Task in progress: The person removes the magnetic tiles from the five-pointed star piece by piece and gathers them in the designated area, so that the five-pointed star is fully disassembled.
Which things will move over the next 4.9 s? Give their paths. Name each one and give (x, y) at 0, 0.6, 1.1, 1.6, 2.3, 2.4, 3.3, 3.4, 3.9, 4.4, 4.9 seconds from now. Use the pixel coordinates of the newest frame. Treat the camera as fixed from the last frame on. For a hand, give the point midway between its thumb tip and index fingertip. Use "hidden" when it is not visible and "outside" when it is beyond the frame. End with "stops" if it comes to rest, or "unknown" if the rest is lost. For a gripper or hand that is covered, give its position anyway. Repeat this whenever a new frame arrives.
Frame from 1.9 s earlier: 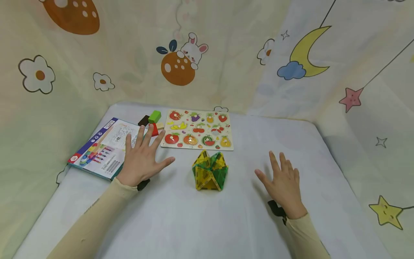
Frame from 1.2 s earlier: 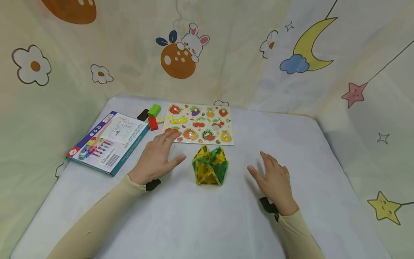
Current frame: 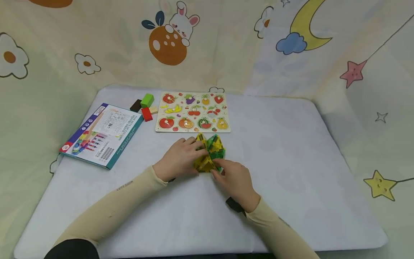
magnetic tile star structure: (210, 153) (210, 151) (210, 151) (211, 149) stops
yellow triangular magnetic tile: (206, 164) (206, 164) (205, 164) (210, 165) (197, 198) stops
yellow triangular magnetic tile: hidden hidden hidden hidden hidden hidden (209, 156) (209, 156) (211, 157) (209, 163) (220, 168)
left hand: (204, 166) (205, 165) (206, 165) (206, 163) (207, 160) (208, 160) (205, 157) stops
right hand: (214, 168) (213, 165) (214, 165) (218, 177) (203, 200) (203, 199) (212, 164) (216, 165) (213, 160) (214, 162) (228, 169)

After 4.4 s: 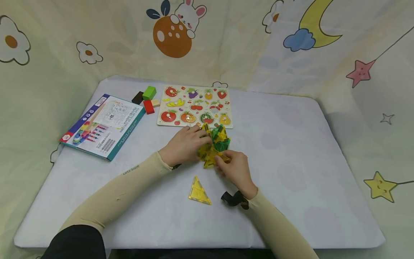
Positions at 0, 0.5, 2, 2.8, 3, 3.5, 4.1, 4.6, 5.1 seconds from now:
yellow triangular magnetic tile: (214, 160) (225, 165) hidden (241, 192) stops
small yellow triangular magnetic tile: hidden hidden (207, 153) (207, 151) (206, 151) (208, 155) (225, 166) (259, 162) (260, 162)
left hand: (207, 152) (207, 152) (207, 145) (203, 137) (204, 147) (204, 150) (204, 150) (205, 149) (201, 127)
right hand: (216, 159) (230, 166) (217, 158) (214, 150) (213, 150) (213, 157) (229, 165) (265, 157) (236, 156)

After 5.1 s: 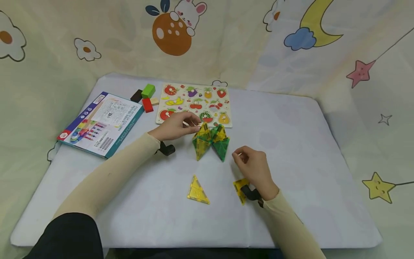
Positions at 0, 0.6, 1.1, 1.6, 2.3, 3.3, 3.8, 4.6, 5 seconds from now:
yellow triangular magnetic tile: hidden hidden hidden hidden hidden (212, 152) (213, 153) (223, 155) (272, 164)
left hand: (200, 126) (204, 135) (204, 136) (204, 136) (199, 139) (196, 143) (203, 149) (206, 153) (206, 152)
right hand: (235, 155) (203, 162) (204, 160) (204, 158) (211, 158) (215, 156) (211, 156) (225, 154) (277, 160)

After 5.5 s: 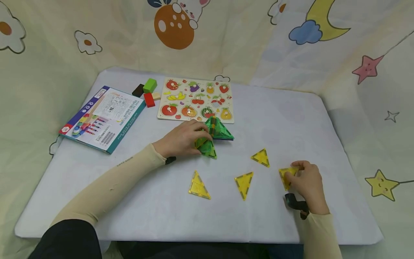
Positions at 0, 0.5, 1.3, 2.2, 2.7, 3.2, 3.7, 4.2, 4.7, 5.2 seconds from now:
yellow triangular magnetic tile: (198, 187) (198, 187) (198, 187) (198, 187) (198, 187) (198, 187) (198, 187) (198, 187) (185, 184) (167, 185)
green triangular magnetic tile: (208, 149) (207, 149) (207, 150) (213, 159) (214, 161) (207, 164) (206, 165) (217, 166) (215, 175) (213, 177)
light green triangular magnetic tile: hidden hidden hidden hidden hidden (200, 167) (192, 172) (191, 169) (176, 166) (163, 168)
left hand: (208, 148) (208, 148) (205, 144) (204, 144) (205, 142) (211, 156) (202, 163) (190, 162) (173, 160) (170, 158)
right hand: (294, 172) (238, 152) (215, 152) (220, 159) (220, 161) (215, 164) (213, 166) (225, 169) (221, 171) (216, 168)

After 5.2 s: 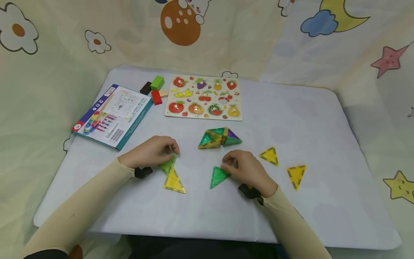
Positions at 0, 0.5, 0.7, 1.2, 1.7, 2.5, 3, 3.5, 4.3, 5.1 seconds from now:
magnetic tile star structure: (219, 138) (221, 139) (218, 141) (206, 146) (205, 152) (205, 151) (205, 151) (206, 151) (205, 150) (203, 149)
yellow triangular magnetic tile: hidden hidden hidden (212, 147) (216, 148) (227, 147) (235, 137) (234, 133) stops
left hand: (176, 155) (214, 136) (211, 140) (201, 153) (209, 143) (212, 145) (212, 145) (211, 145) stops
right hand: (223, 167) (219, 161) (219, 160) (214, 157) (218, 152) (234, 151) (246, 141) (221, 146) (207, 153) (208, 148)

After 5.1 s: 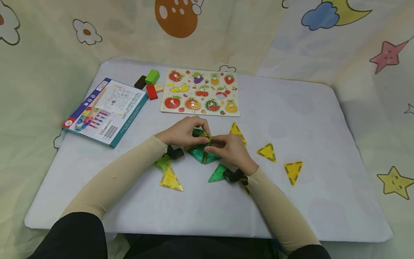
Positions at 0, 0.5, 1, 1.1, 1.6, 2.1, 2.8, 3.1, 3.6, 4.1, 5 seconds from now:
yellow triangular magnetic tile: (208, 143) (209, 144) (211, 149) (210, 149) (213, 149) (212, 147) (222, 147) (224, 144) (231, 137) (224, 131) (145, 193)
dark green triangular magnetic tile: (212, 158) (213, 157) (214, 157) (214, 157) (216, 158) (215, 159) (224, 158) (225, 155) (222, 144) (222, 148) (233, 150)
left hand: (210, 139) (209, 139) (208, 139) (208, 139) (210, 140) (212, 144) (211, 148) (212, 148) (223, 145) (216, 138) (145, 181)
right hand: (207, 145) (209, 146) (212, 149) (212, 149) (214, 149) (213, 148) (223, 147) (227, 143) (232, 139) (228, 148) (240, 148)

